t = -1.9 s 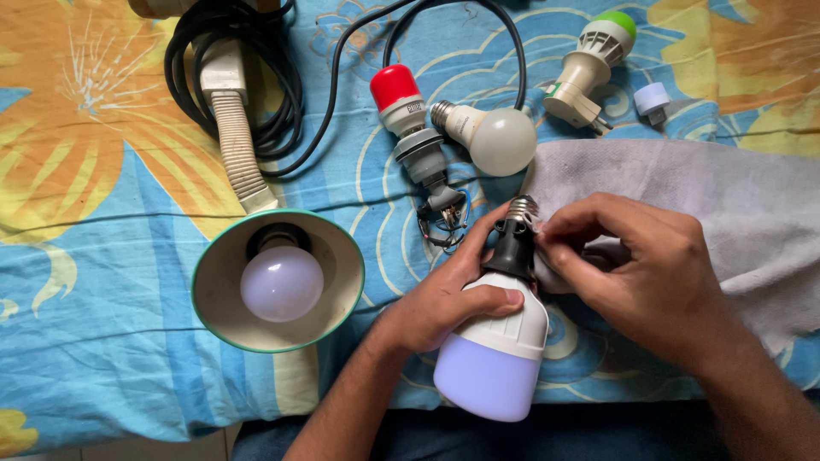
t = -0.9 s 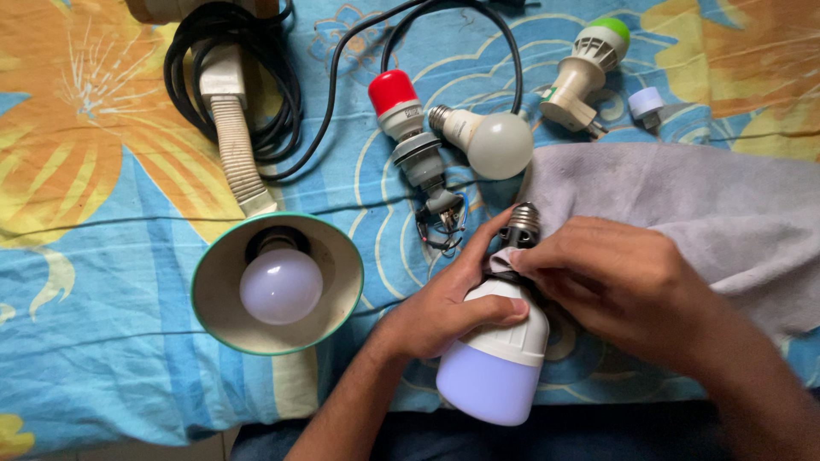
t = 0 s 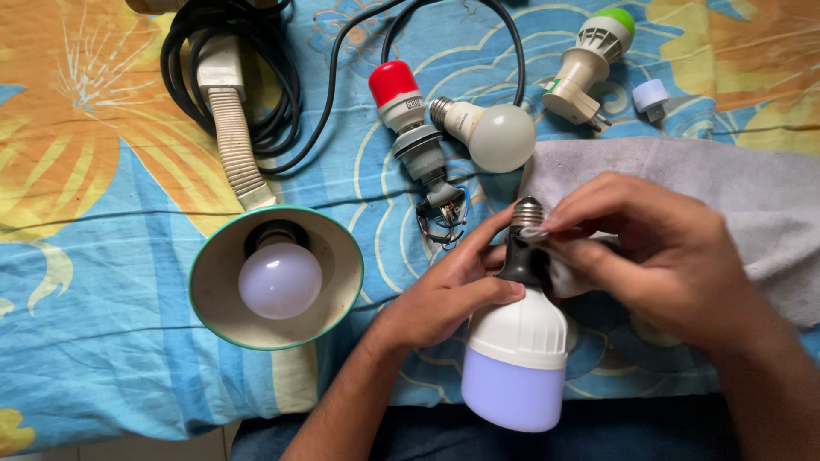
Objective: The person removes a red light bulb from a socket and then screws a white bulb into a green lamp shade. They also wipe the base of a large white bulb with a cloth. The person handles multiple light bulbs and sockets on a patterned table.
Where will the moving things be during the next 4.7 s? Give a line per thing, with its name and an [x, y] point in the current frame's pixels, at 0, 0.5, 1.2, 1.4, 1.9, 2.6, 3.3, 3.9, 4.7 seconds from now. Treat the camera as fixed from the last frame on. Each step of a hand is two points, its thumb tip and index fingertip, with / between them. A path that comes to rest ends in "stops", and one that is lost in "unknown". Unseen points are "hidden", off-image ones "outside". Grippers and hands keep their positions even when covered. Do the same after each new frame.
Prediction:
pale lilac cloth: [715, 196] [698, 205] [721, 187] [696, 210] [700, 202] [691, 209] [711, 202] [692, 195] [689, 194]
left hand: [513, 295]/[525, 208] [523, 298]/[528, 211] [531, 306]/[532, 216] [534, 304]/[535, 216] [535, 315]/[537, 210] [506, 293]/[509, 205] [517, 290]/[525, 206] [527, 298]/[529, 206] [525, 292]/[527, 205]
right hand: [568, 252]/[553, 226] [552, 292]/[540, 258] [575, 271]/[567, 239] [546, 289]/[535, 255] [599, 304]/[581, 287] [537, 284]/[529, 262] [555, 261]/[550, 235] [583, 295]/[568, 284] [569, 292]/[559, 277]

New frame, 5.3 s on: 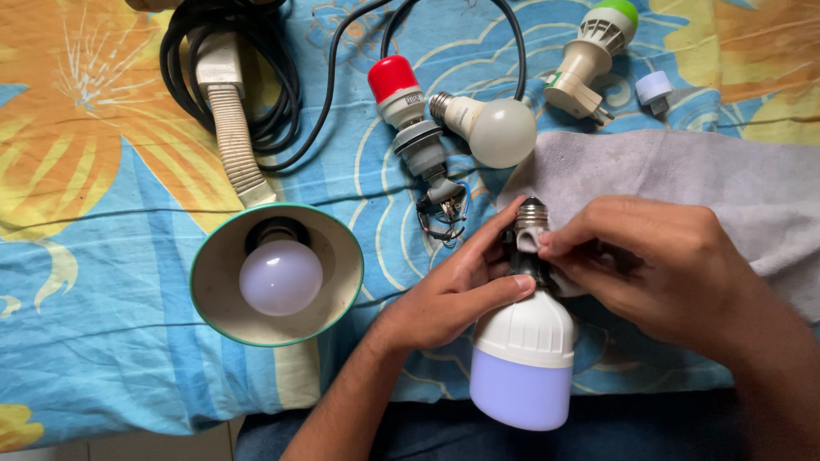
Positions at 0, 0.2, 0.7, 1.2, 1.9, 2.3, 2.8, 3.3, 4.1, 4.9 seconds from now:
large white bulb with black socket adapter: [524, 324] [524, 325] [529, 330] [530, 332] [529, 328] [525, 340] [519, 331] [528, 333] [537, 336] [542, 337]
pale lilac cloth: [698, 191] [695, 194] [727, 162] [700, 188] [696, 187] [699, 170] [709, 175] [704, 176] [690, 195] [688, 199]
left hand: [525, 287]/[526, 203] [525, 289]/[526, 203] [532, 294]/[534, 203] [530, 299]/[536, 206] [528, 295]/[534, 205] [540, 314]/[544, 217] [524, 293]/[535, 211] [522, 282]/[539, 217] [530, 283]/[543, 225] [529, 279]/[542, 228]
right hand: [563, 271]/[554, 244] [570, 297]/[560, 277] [601, 248]/[594, 228] [591, 301]/[576, 289] [575, 290]/[563, 276] [611, 281]/[601, 268] [580, 262]/[566, 239] [581, 276]/[569, 254] [605, 318]/[580, 309] [595, 312]/[577, 297]

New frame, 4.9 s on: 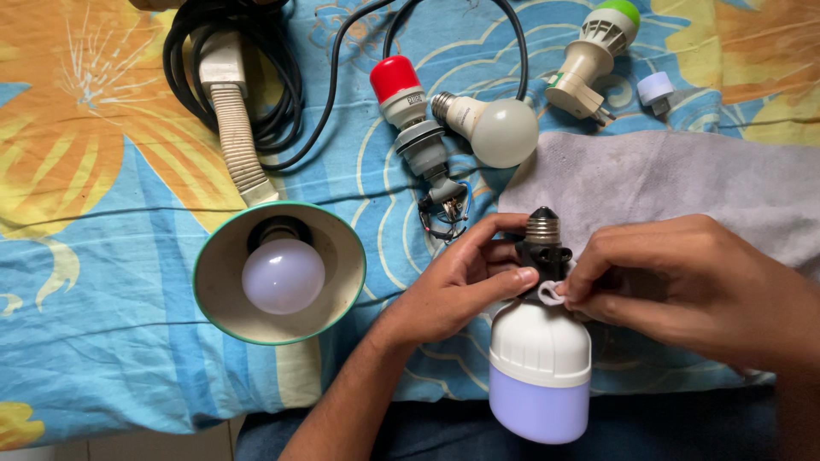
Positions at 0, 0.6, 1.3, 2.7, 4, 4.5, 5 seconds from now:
large white bulb with black socket adapter: [541, 337] [538, 334] [527, 332] [503, 325] [506, 325] [508, 324] [515, 324]
pale lilac cloth: [685, 199] [683, 199] [695, 173] [703, 196] [690, 204] [671, 208] [685, 205]
left hand: [527, 279]/[541, 228] [527, 275]/[539, 223] [530, 297]/[539, 215] [526, 332]/[533, 212] [530, 335]/[524, 203] [531, 336]/[521, 206] [549, 343]/[526, 206]
right hand: [594, 312]/[575, 297] [574, 312]/[555, 289] [608, 269]/[583, 248] [556, 256]/[545, 232] [546, 264]/[537, 238] [559, 314]/[546, 287] [548, 282]/[547, 255]

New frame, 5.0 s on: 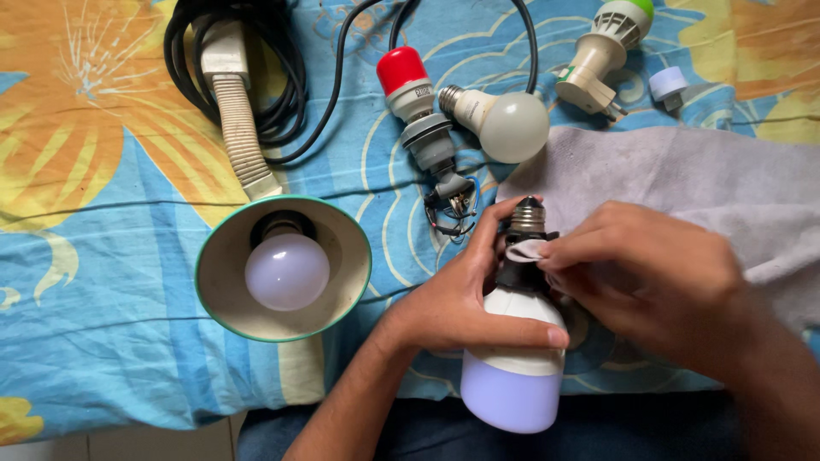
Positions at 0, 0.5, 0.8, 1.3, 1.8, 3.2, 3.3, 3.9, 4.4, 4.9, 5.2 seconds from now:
left hand: [553, 339]/[529, 202] [556, 341]/[534, 204] [550, 332]/[532, 203] [546, 345]/[539, 185] [559, 362]/[513, 174] [550, 360]/[518, 180] [548, 364]/[518, 182] [545, 357]/[530, 181] [538, 352]/[536, 195] [537, 357]/[542, 201] [538, 360]/[542, 200]
right hand: [553, 278]/[553, 250] [562, 315]/[547, 288] [610, 299]/[593, 287] [574, 277]/[555, 244] [550, 272]/[539, 245] [559, 303]/[546, 276] [566, 309]/[554, 284] [551, 286]/[549, 262] [521, 287]/[556, 261] [551, 292]/[579, 262] [577, 275]/[589, 253]

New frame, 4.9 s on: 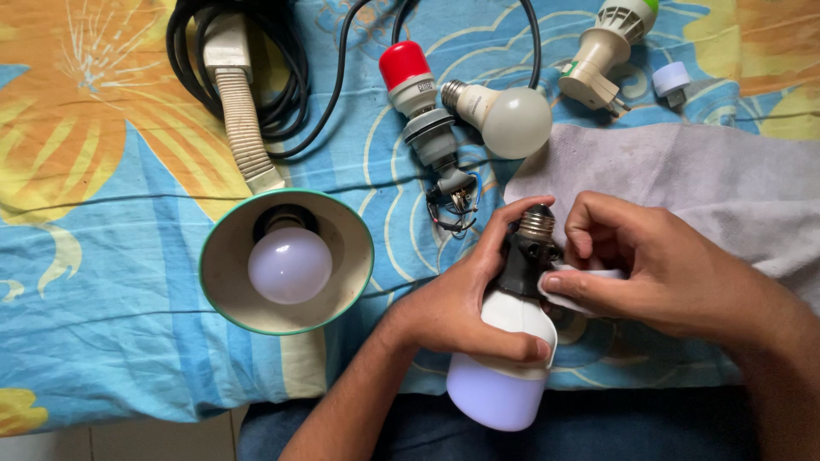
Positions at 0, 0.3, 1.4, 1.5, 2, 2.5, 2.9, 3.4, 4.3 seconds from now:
large white bulb with black socket adapter: [512, 321] [511, 324] [515, 319] [514, 319] [512, 317] [525, 328] [523, 335] [525, 322] [523, 316]
pale lilac cloth: [692, 197] [699, 181] [688, 198] [688, 197] [698, 186] [694, 158] [626, 229] [690, 197] [688, 199]
left hand: [541, 354]/[545, 198] [542, 357]/[546, 198] [543, 346]/[540, 196] [540, 346]/[539, 199] [543, 343]/[537, 195] [527, 308]/[547, 190] [539, 320]/[543, 206] [552, 328]/[529, 183] [565, 341]/[527, 194]
right hand: [555, 289]/[583, 260] [581, 273]/[593, 251] [536, 272]/[577, 258] [537, 278]/[579, 264] [574, 269]/[586, 254] [628, 257]/[603, 234] [641, 228]/[624, 212] [549, 286]/[563, 268] [521, 251]/[555, 246]

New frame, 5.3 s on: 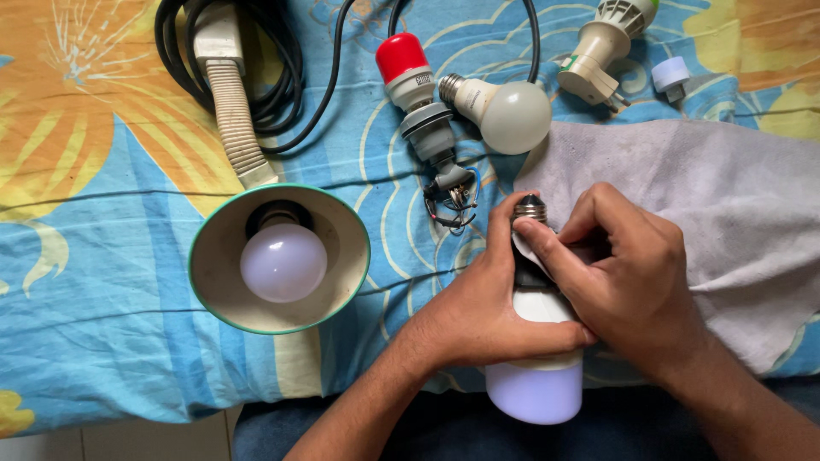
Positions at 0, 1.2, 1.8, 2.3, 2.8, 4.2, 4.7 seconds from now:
left hand: [583, 345]/[524, 186] [579, 346]/[543, 191] [576, 344]/[535, 188] [568, 348]/[542, 193] [574, 348]/[543, 191] [561, 342]/[541, 194] [568, 342]/[530, 193]
right hand: [525, 232]/[572, 239] [578, 289]/[612, 272] [546, 294]/[544, 268] [578, 327]/[539, 284] [577, 316]/[534, 277] [546, 286]/[543, 265] [525, 248]/[533, 228]

